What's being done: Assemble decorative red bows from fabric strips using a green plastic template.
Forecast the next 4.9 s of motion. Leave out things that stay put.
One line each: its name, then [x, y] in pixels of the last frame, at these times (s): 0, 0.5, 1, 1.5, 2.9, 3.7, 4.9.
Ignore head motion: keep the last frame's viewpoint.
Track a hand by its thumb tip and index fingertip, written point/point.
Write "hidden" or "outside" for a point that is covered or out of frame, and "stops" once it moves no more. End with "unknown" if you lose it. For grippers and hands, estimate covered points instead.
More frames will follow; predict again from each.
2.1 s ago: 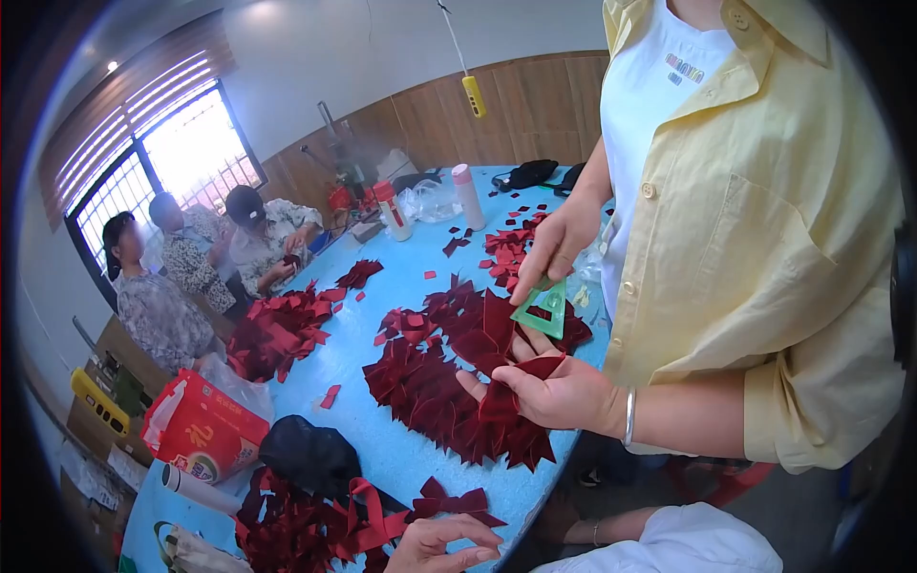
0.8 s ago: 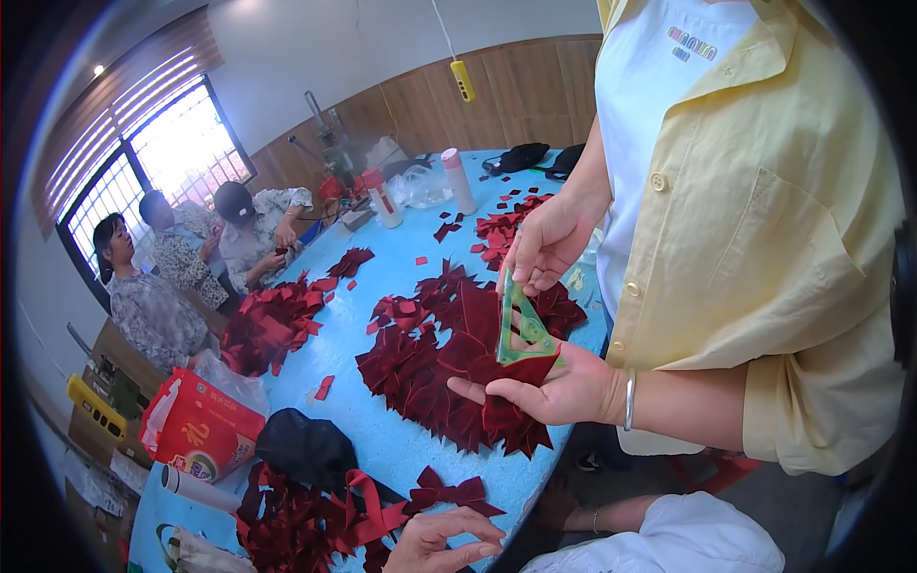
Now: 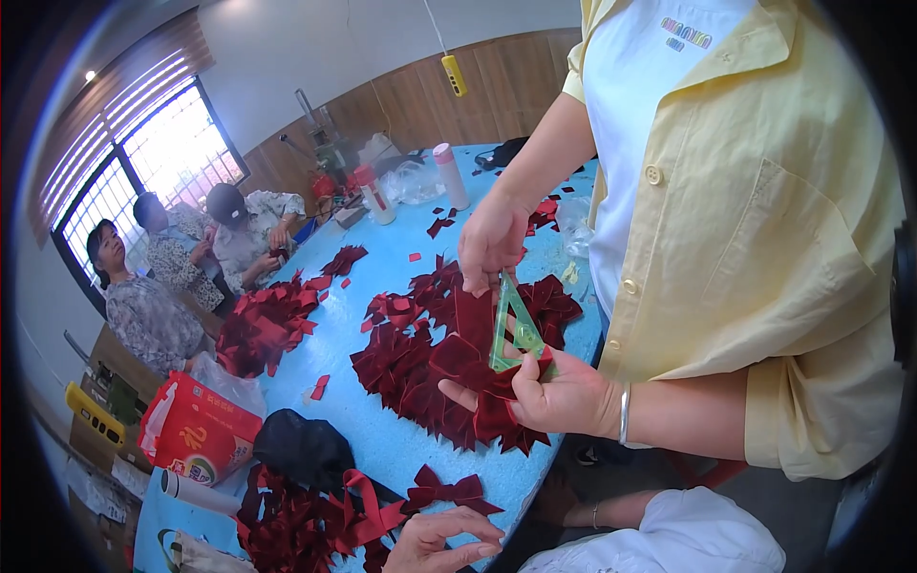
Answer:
green plastic triangle template: [512, 329] [512, 329] [512, 329] [512, 329] [512, 329] [440, 337] [470, 423]
right hand: [530, 508]/[534, 477] [529, 368]/[487, 380] [513, 349]/[476, 357] [527, 480]/[525, 452] [529, 506]/[537, 477] [533, 508]/[541, 477] [567, 465]/[562, 458]

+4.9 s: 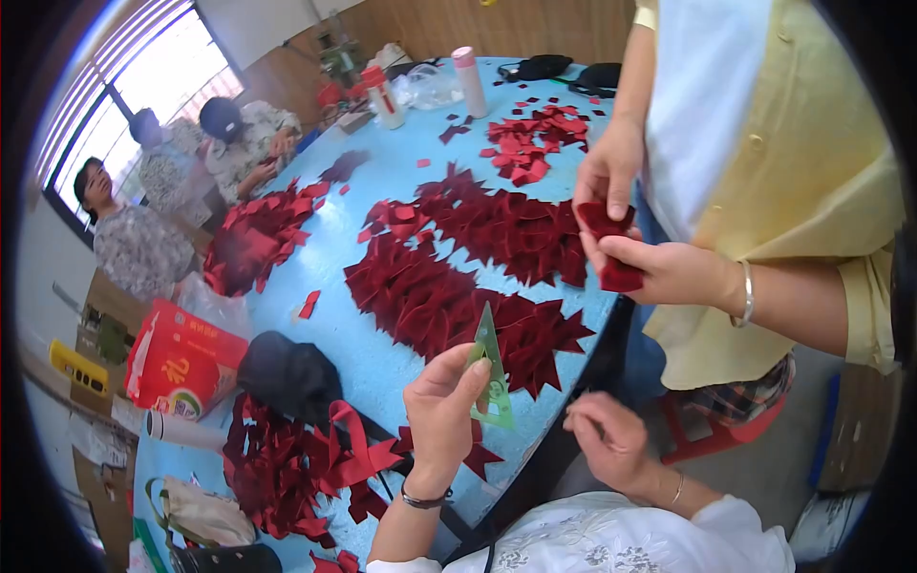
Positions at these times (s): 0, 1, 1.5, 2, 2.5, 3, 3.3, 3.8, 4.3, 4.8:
green plastic triangle template: [491, 380] [550, 393] [553, 399] [565, 401] [576, 403] [561, 411] [550, 405] [536, 404] [521, 416] [530, 434]
left hand: [486, 367]/[485, 347] [540, 387]/[536, 370] [542, 388]/[540, 372] [554, 394]/[550, 377] [569, 401]/[560, 380] [517, 423]/[522, 407] [511, 435]/[517, 418] [503, 428]/[506, 419] [485, 442]/[488, 430] [486, 456]/[493, 441]
right hand: [578, 418]/[573, 410] [547, 355]/[540, 355] [548, 355]/[543, 352] [565, 369]/[559, 359] [571, 378]/[567, 364] [564, 375]/[562, 362] [559, 365]/[557, 352] [542, 366]/[540, 352] [530, 384]/[528, 369] [541, 412]/[534, 384]

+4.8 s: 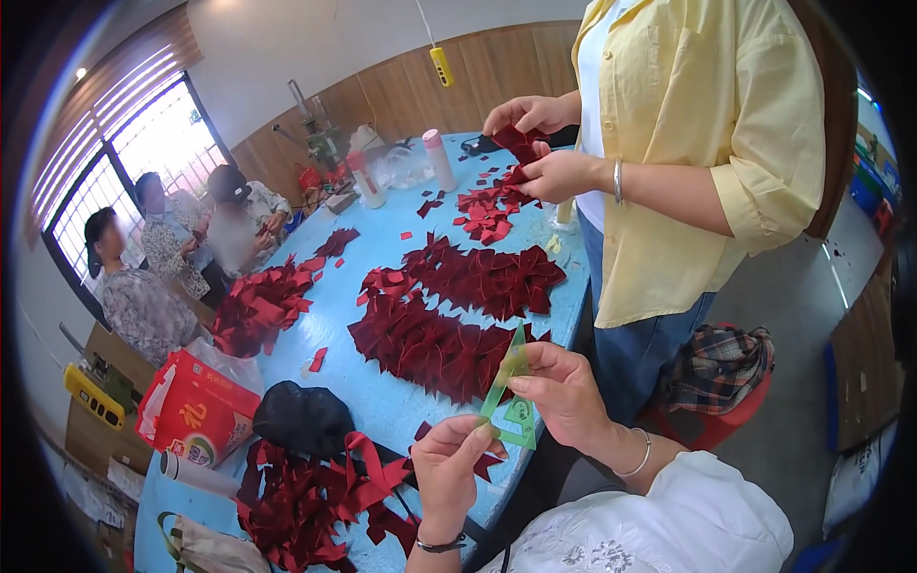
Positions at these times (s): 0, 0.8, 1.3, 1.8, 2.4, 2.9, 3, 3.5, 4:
green plastic triangle template: [512, 401] [496, 389] [490, 384] [496, 379] [497, 377] [504, 367] [504, 368] [496, 377] [495, 379]
right hand: [516, 382]/[508, 362] [524, 404]/[512, 398] [518, 423]/[510, 421] [527, 416]/[520, 414] [531, 408]/[524, 411] [537, 399]/[533, 407] [537, 399]/[532, 406] [528, 403]/[520, 408] [528, 408]/[521, 412]

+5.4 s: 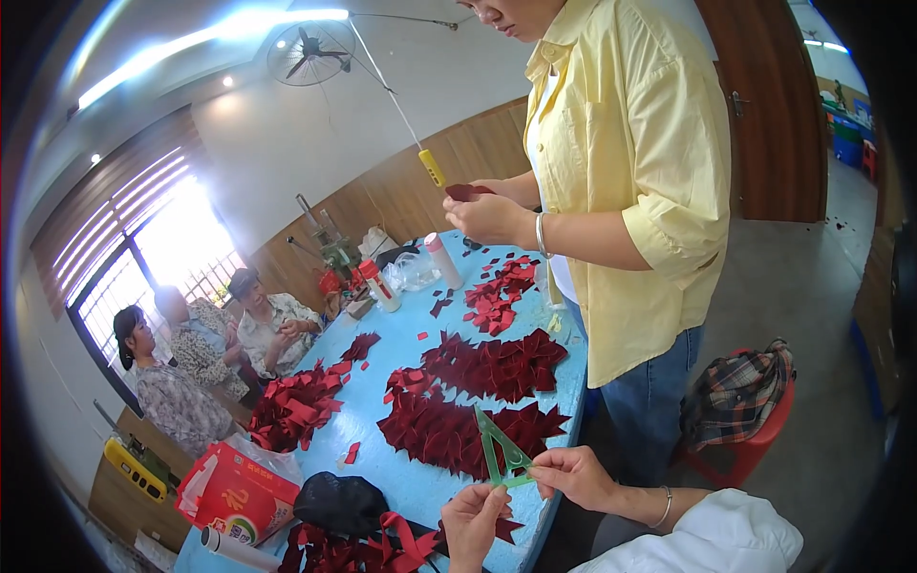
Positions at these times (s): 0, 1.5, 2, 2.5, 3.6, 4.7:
green plastic triangle template: [500, 451] [502, 457] [501, 460] [501, 459] [497, 466] [405, 502]
left hand: [499, 488]/[503, 490] [498, 489]/[502, 489] [499, 490]/[501, 490] [499, 490]/[502, 490] [471, 488]/[475, 487] outside

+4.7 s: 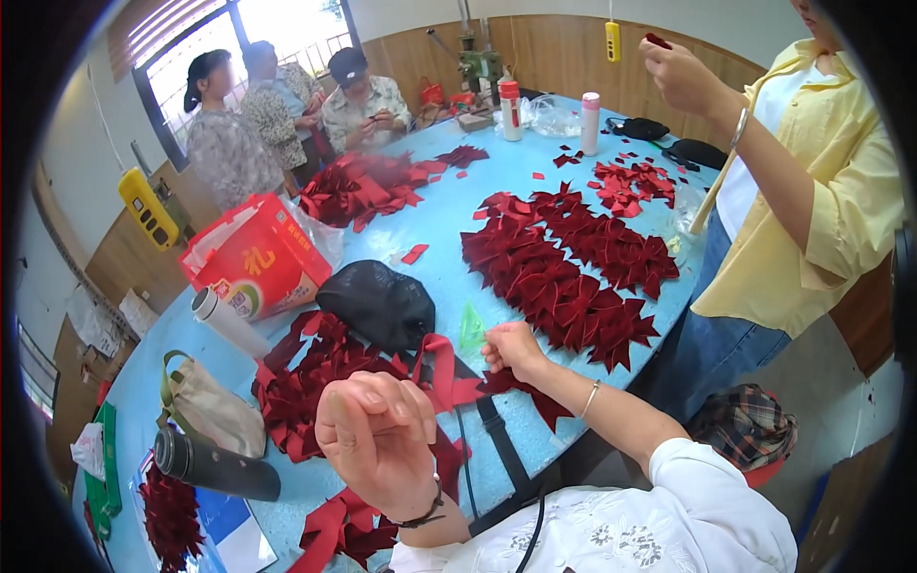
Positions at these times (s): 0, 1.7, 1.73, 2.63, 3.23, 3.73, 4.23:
green plastic triangle template: [471, 334] [493, 316] [493, 316] [470, 316] [453, 314] [461, 316] [463, 316]
left hand: [321, 399]/[373, 412] [463, 354]/[468, 361] [466, 369]/[468, 373] [462, 420]/[459, 419] [484, 362]/[478, 359] [455, 319]/[435, 294] [450, 321]/[435, 308]
right hand: [486, 333]/[484, 341] [577, 469]/[584, 472] [577, 469]/[583, 472] [467, 331]/[481, 318] [464, 319]/[464, 319] [471, 319]/[477, 321] [471, 324]/[471, 323]

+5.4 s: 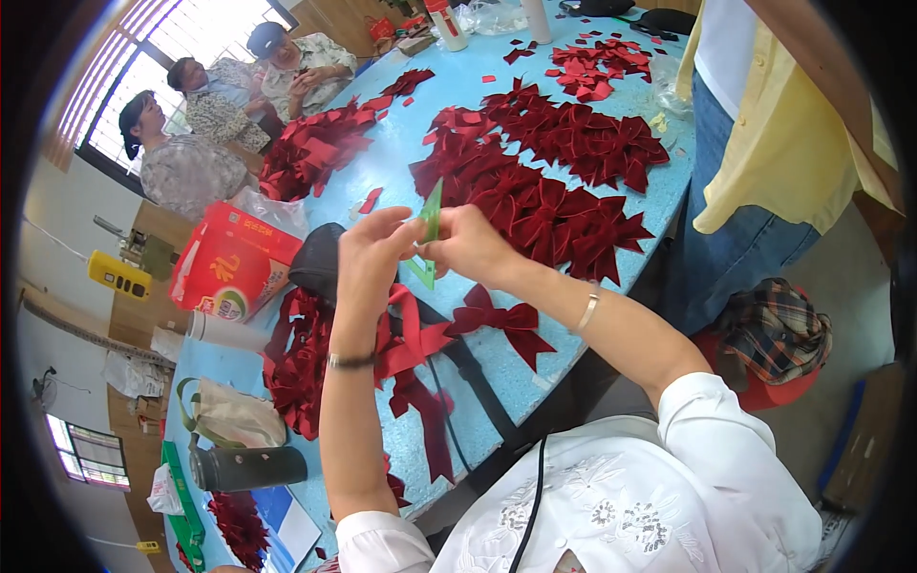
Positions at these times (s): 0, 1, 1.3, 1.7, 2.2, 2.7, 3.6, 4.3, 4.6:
green plastic triangle template: [427, 236] [620, 335] [618, 348] [619, 353] [620, 357] [608, 353] [599, 369] [608, 377] [611, 375]
dark red velvet bow: [497, 318] [515, 317] [536, 339] [548, 364] [542, 341] [545, 347] [537, 366] stops
left hand: [416, 229]/[411, 228] [490, 300]/[482, 305] [499, 327]/[516, 323] [532, 366]/[524, 344] [531, 355]/[524, 322] [529, 362]/[530, 328] [535, 380]/[519, 354] stops
right hand: [422, 251]/[421, 246] [606, 338]/[601, 333] [598, 354]/[592, 351] [595, 362]/[593, 360] [600, 371]/[596, 364] [593, 366]/[591, 363] [575, 380]/[573, 379] [584, 366]/[578, 361] [588, 365]/[583, 360]

